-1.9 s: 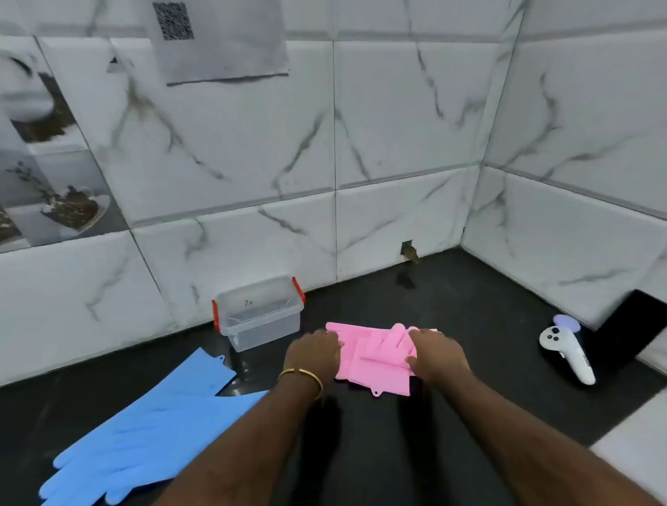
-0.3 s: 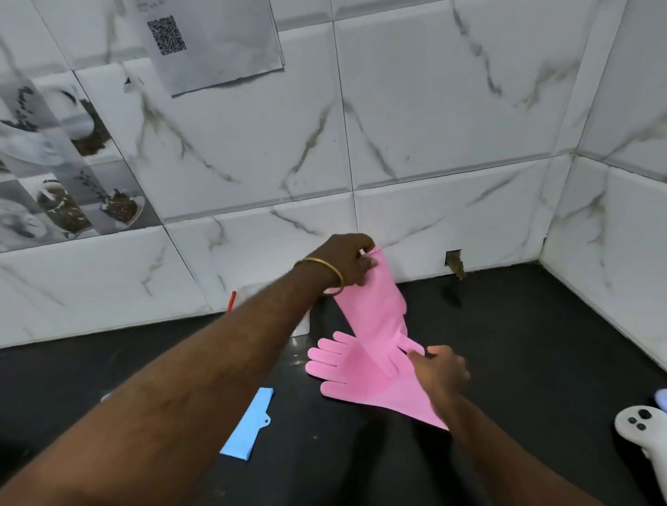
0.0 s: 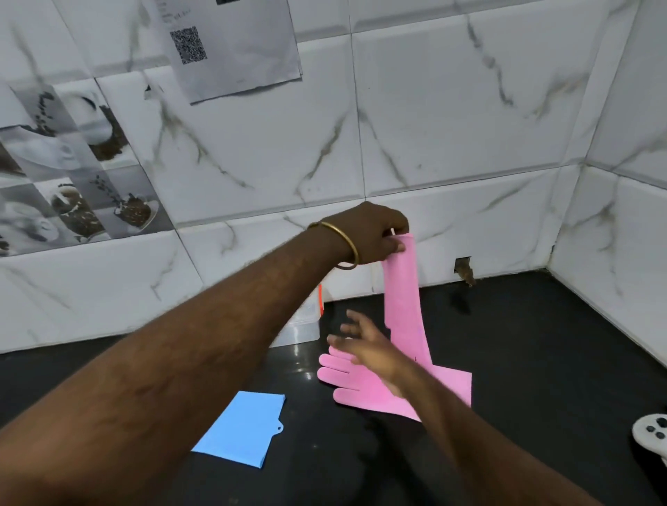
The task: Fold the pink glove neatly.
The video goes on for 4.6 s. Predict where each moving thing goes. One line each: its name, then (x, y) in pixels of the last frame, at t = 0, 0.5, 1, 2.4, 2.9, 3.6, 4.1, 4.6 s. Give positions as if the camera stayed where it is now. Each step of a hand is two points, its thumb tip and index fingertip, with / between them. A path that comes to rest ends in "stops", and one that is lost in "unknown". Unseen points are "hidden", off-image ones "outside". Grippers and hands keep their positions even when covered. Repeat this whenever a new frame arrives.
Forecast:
pink rubber glove: (403, 303) (375, 324) (357, 399) (337, 454) (328, 464) stops
pink rubber glove: (384, 390) (384, 390) (384, 390) (389, 379) (355, 357) (318, 316) (300, 318) (329, 354)
left hand: (399, 242)/(398, 239) (273, 314)/(276, 313) (233, 433)/(246, 416) (324, 491)/(321, 455) (344, 293)/(358, 324) (283, 279)/(308, 257) (253, 304)/(256, 286) (232, 358)/(241, 337)
right hand: (327, 338)/(343, 314) (340, 343)/(327, 343) (375, 401)/(368, 398) (427, 384)/(443, 384) (341, 319)/(346, 312) (231, 377)/(250, 339) (262, 344)/(293, 314) (348, 368)/(362, 351)

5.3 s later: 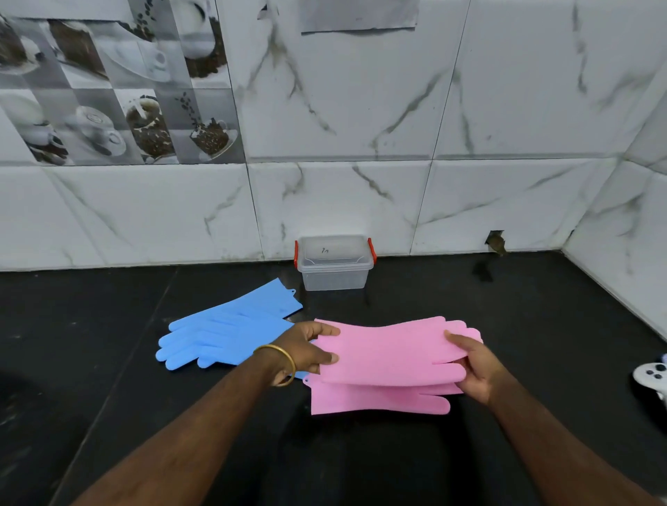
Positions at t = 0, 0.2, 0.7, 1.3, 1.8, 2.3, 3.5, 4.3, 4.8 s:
pink rubber glove: (380, 400) (380, 400) hidden hidden hidden hidden (398, 370) (415, 335) (418, 330)
pink rubber glove: (396, 354) (391, 370) (390, 377) (388, 377) (381, 378) (396, 376) hidden hidden hidden
left hand: (337, 360)/(340, 333) (329, 381)/(330, 347) (329, 388)/(324, 348) (328, 387)/(314, 348) (327, 377)/(309, 360) (333, 374)/(322, 362) (440, 386)/(422, 367) (419, 315)/(415, 302) (434, 329)/(429, 320)
right hand: (443, 331)/(434, 334) (439, 353)/(433, 349) (437, 360)/(433, 356) (440, 367)/(447, 357) (426, 370)/(444, 347) (353, 381)/(367, 343) (425, 362)/(420, 341) (435, 320)/(450, 312) (427, 319)/(418, 324)

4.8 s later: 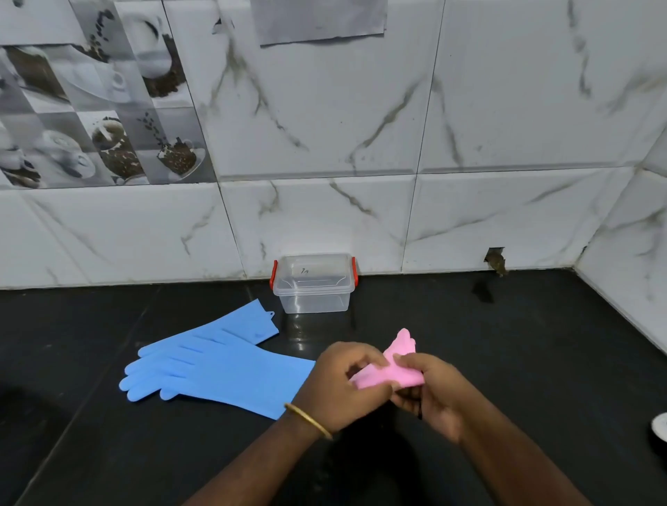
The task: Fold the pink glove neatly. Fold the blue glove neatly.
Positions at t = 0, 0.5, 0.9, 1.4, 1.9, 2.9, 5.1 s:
pink rubber glove: (390, 367) (379, 377) (378, 301) (381, 367) stops
blue rubber glove: (238, 375) (238, 375) (238, 375) (238, 375) (238, 375) (238, 375) (277, 363)
left hand: (390, 379)/(387, 366) (358, 379)/(356, 371) (361, 333)/(349, 309) (367, 386)/(353, 371) (375, 357)/(369, 332) (385, 361)/(371, 347) (207, 374)/(203, 356)
right hand: (392, 360)/(385, 364) (399, 367)/(389, 370) (404, 324)/(405, 312) (408, 387)/(411, 380) (384, 346)/(387, 317) (384, 347)/(385, 351) (288, 387)/(295, 375)

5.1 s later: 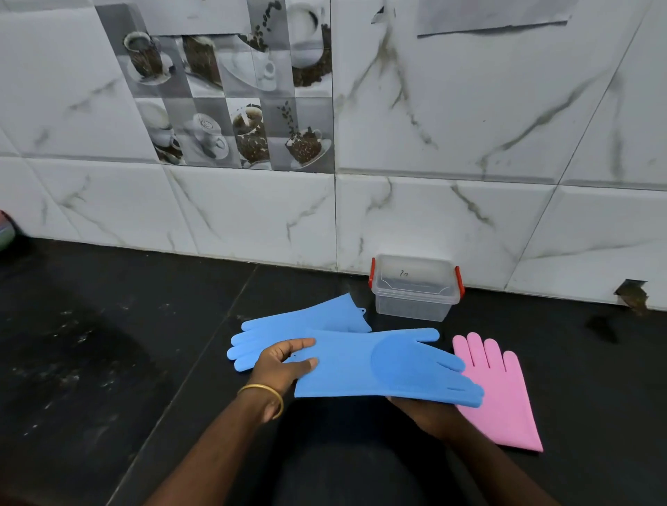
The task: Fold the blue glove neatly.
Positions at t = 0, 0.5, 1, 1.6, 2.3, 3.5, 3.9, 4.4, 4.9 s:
blue rubber glove: (384, 366) (375, 386) (358, 399) (341, 409) stops
blue rubber glove: (302, 324) (302, 324) (302, 324) (303, 331) (338, 356) (389, 303) (397, 297) (379, 302) (406, 301)
left hand: (319, 364)/(314, 344) (313, 376)/(311, 355) (303, 402)/(301, 367) (276, 360)/(280, 357) (314, 322)/(313, 326) (378, 289)/(375, 273) (379, 271)/(359, 215) (409, 257)/(393, 232) (348, 284)/(344, 259)
right hand: (394, 394)/(397, 381) (418, 392)/(417, 379) (421, 427)/(445, 416) (346, 428)/(363, 393) (359, 320)/(330, 343) (395, 275)/(376, 273) (396, 263)/(386, 247) (275, 339)/(300, 292) (401, 337)/(404, 330)

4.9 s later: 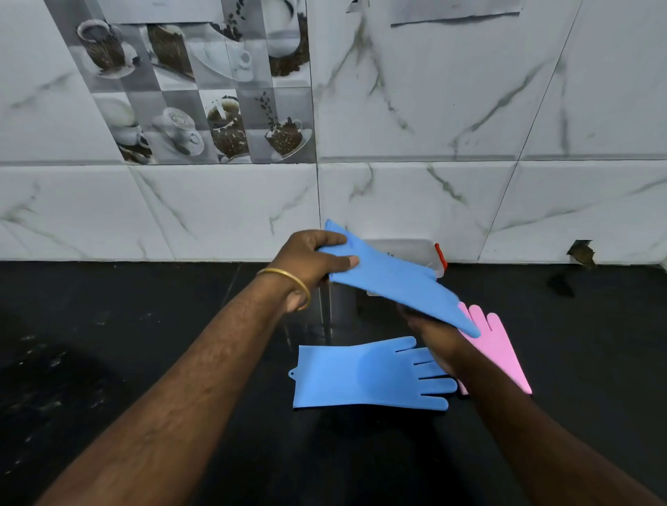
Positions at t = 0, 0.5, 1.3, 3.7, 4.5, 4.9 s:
blue rubber glove: (372, 375) (372, 375) hidden (389, 375) (376, 366) (382, 370)
blue rubber glove: (398, 279) (374, 356) (371, 372) hidden hidden hidden
left hand: (355, 261)/(346, 239) (329, 360)/(329, 326) (314, 394)/(307, 350) (387, 354)/(384, 330) (428, 397)/(414, 376) (363, 363)/(338, 362)
right hand: (401, 310)/(401, 304) (425, 351)/(426, 334) (420, 379)/(438, 355) (411, 317)/(406, 321) (380, 338)/(367, 338) (377, 352)/(369, 347)

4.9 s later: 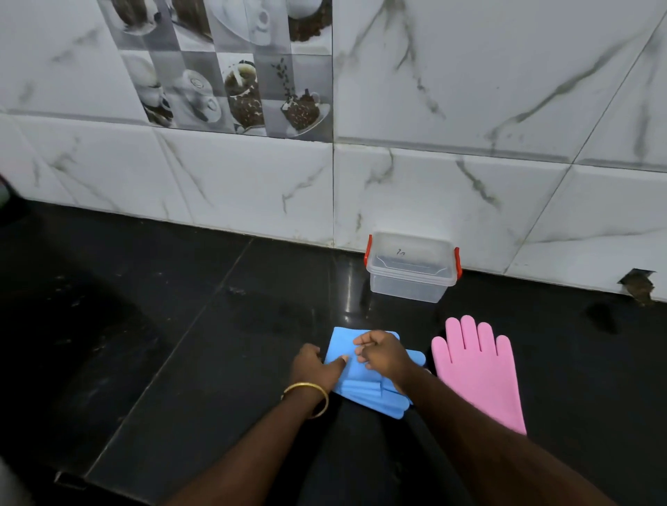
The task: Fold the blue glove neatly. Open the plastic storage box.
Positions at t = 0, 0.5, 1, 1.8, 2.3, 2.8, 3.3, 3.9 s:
blue rubber glove: (367, 371) (372, 334) (317, 296) (287, 332) (279, 334) (264, 321) stops
clear plastic box with red latches: (412, 267) (412, 267) (412, 267) (412, 267) (412, 267) (412, 267) (405, 266) (377, 304)
left hand: (344, 362)/(321, 355) (346, 310)/(359, 308) (275, 291)/(279, 304) (241, 353)/(250, 314) (289, 320)/(283, 305) (376, 252)/(346, 228) (379, 247)/(364, 230) (345, 284)/(329, 264)
right hand: (363, 353)/(356, 347) (405, 262)/(386, 305) (319, 271)/(318, 275) (275, 354)/(291, 357) (315, 348)/(330, 349) (442, 264)/(477, 258) (429, 251)/(460, 246) (400, 291)/(436, 282)

